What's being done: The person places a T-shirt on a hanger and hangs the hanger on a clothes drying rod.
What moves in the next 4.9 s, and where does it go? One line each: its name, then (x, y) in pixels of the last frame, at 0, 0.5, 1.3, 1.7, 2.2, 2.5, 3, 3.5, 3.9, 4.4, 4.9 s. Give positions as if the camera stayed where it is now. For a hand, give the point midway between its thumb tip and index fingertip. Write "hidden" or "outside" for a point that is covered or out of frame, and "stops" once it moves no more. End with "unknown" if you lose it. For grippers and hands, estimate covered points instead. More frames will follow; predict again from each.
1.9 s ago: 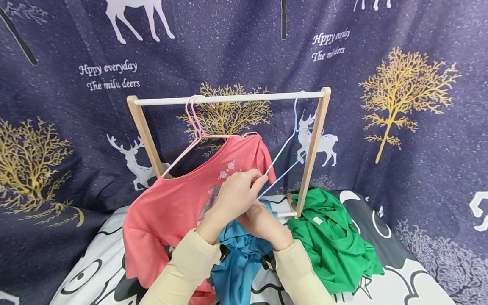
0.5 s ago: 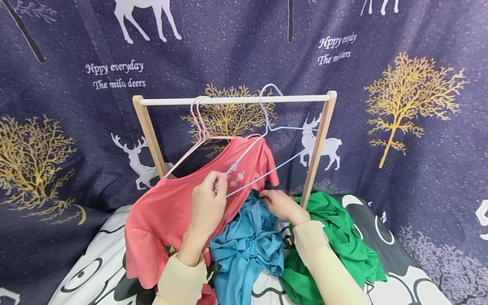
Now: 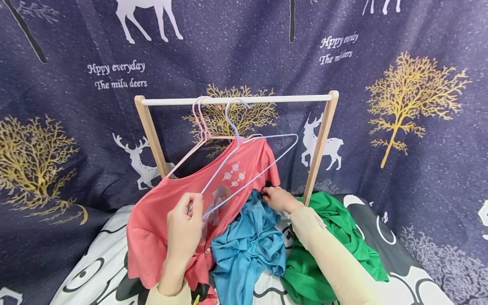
light blue hanger: (242, 157) (234, 161) (228, 167) (226, 175) (222, 174) (221, 173) (221, 173) (210, 166) (204, 162) (201, 162) (195, 168)
blue T-shirt: (249, 244) (249, 244) (249, 244) (249, 244) (247, 249) (248, 248) (254, 242) (270, 224) (277, 215) (266, 225) (266, 225)
left hand: (199, 199) (190, 208) (180, 211) (176, 213) (170, 216) (170, 215) (169, 215) (161, 216) (156, 215) (150, 216) (138, 221)
right hand: (261, 197) (259, 198) (255, 194) (256, 191) (260, 196) (265, 195) (282, 185) (295, 155) (302, 133) (281, 151) (285, 155)

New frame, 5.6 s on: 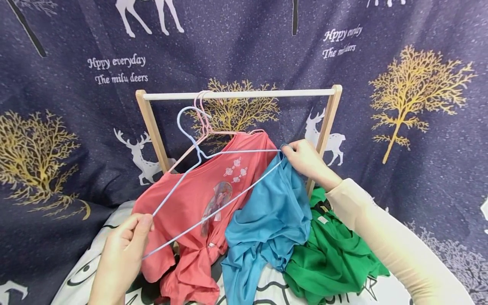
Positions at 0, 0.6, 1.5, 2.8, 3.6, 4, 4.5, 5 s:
light blue hanger: (208, 174) (223, 172) (213, 171) (226, 169) (246, 174) (254, 178) stops
blue T-shirt: (270, 219) (267, 219) (272, 214) (276, 218) (280, 219) (281, 219) (276, 221) (275, 223)
left hand: (148, 224) (166, 222) (150, 217) (173, 213) (194, 214) (205, 215) (200, 213) (198, 206)
right hand: (289, 153) (281, 156) (281, 154) (263, 155) (255, 159) (253, 164) (254, 169) (257, 166)

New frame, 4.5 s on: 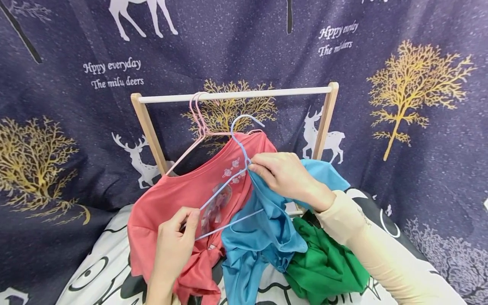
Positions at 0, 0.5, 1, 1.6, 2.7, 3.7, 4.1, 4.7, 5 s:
light blue hanger: (252, 182) (254, 180) (253, 179) (259, 174) (272, 181) (263, 203) (261, 201) (259, 208) (255, 211)
blue T-shirt: (267, 223) (267, 223) (269, 219) (269, 218) (247, 226) (247, 242) (247, 243) (250, 246) (248, 248)
left hand: (198, 215) (195, 208) (279, 245) (257, 253) (181, 228) (200, 226) (211, 217) (219, 212) (220, 213)
right hand: (251, 170) (254, 167) (253, 166) (261, 162) (276, 166) (263, 188) (260, 184) (257, 193) (254, 196)

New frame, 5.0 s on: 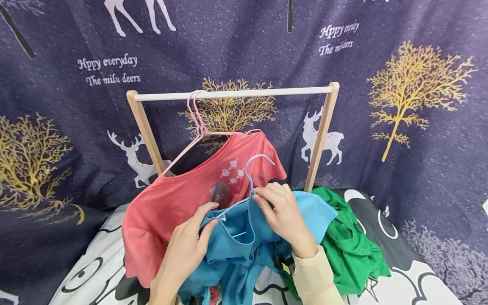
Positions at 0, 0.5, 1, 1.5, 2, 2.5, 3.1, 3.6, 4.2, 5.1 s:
light blue hanger: (253, 212) (251, 212) (248, 209) (244, 206) (238, 202) (248, 199) (246, 197) (242, 196) (237, 195) (242, 186)
blue T-shirt: (246, 250) (245, 250) (245, 247) (243, 244) (244, 243) (245, 240) (244, 237) (242, 236) (238, 235) (238, 231)
left hand: (217, 214) (219, 213) (213, 209) (206, 207) (195, 205) (193, 209) (191, 209) (187, 208) (178, 205) (171, 213)
right hand: (252, 197) (249, 198) (253, 194) (261, 192) (270, 190) (282, 186) (284, 184) (282, 185) (286, 183) (291, 179)

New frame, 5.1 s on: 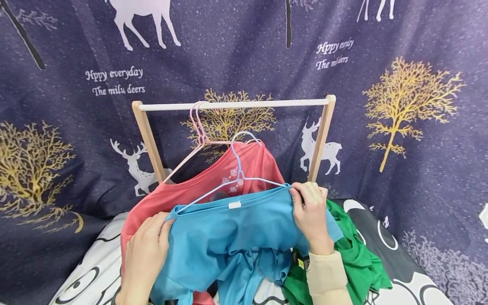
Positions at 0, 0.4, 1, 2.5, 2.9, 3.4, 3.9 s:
light blue hanger: (242, 195) (240, 193) (230, 168) (228, 155) (229, 158) stops
blue T-shirt: (238, 240) (235, 241) (230, 228) (231, 218) (232, 220) (232, 223) (230, 224)
left hand: (171, 221) (164, 219) (159, 209) (180, 197) (181, 200) (180, 204) (172, 203)
right hand: (290, 188) (285, 185) (273, 156) (255, 139) (256, 143) (257, 144) (264, 147)

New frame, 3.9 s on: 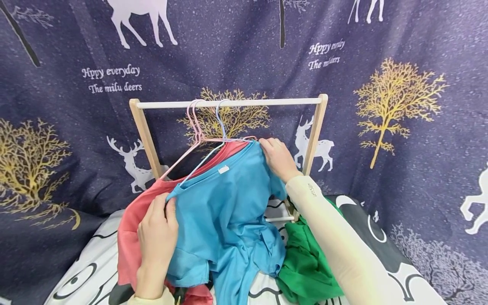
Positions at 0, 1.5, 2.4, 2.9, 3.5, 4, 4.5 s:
empty pink hanger: (195, 150) (195, 150) (195, 150) (193, 146) (175, 143) (155, 149) (131, 161)
left hand: (170, 198) (146, 175) (160, 182) (153, 181) (134, 184) (120, 197) (99, 215)
right hand: (260, 144) (271, 155) (284, 181) (296, 193) (310, 197) (307, 206) (307, 209)

